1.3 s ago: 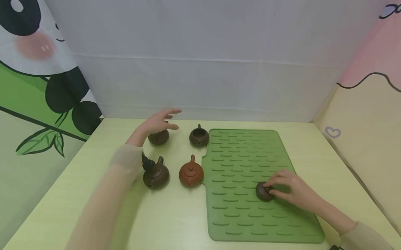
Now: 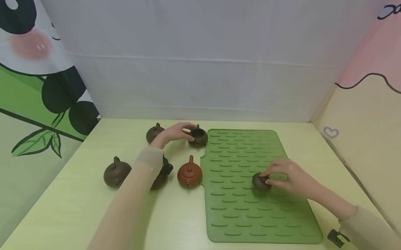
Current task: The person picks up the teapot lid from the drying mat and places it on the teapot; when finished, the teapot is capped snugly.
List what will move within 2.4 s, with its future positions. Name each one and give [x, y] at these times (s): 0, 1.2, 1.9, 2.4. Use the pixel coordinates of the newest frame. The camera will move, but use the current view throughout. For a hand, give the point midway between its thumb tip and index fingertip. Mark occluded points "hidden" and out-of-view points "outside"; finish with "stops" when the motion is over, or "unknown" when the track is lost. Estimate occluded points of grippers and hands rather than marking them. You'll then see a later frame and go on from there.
dark brown teapot lid: [261, 181] [218, 128] [197, 124] [196, 131]
right hand: [258, 180] [214, 126] [194, 120] [192, 127]

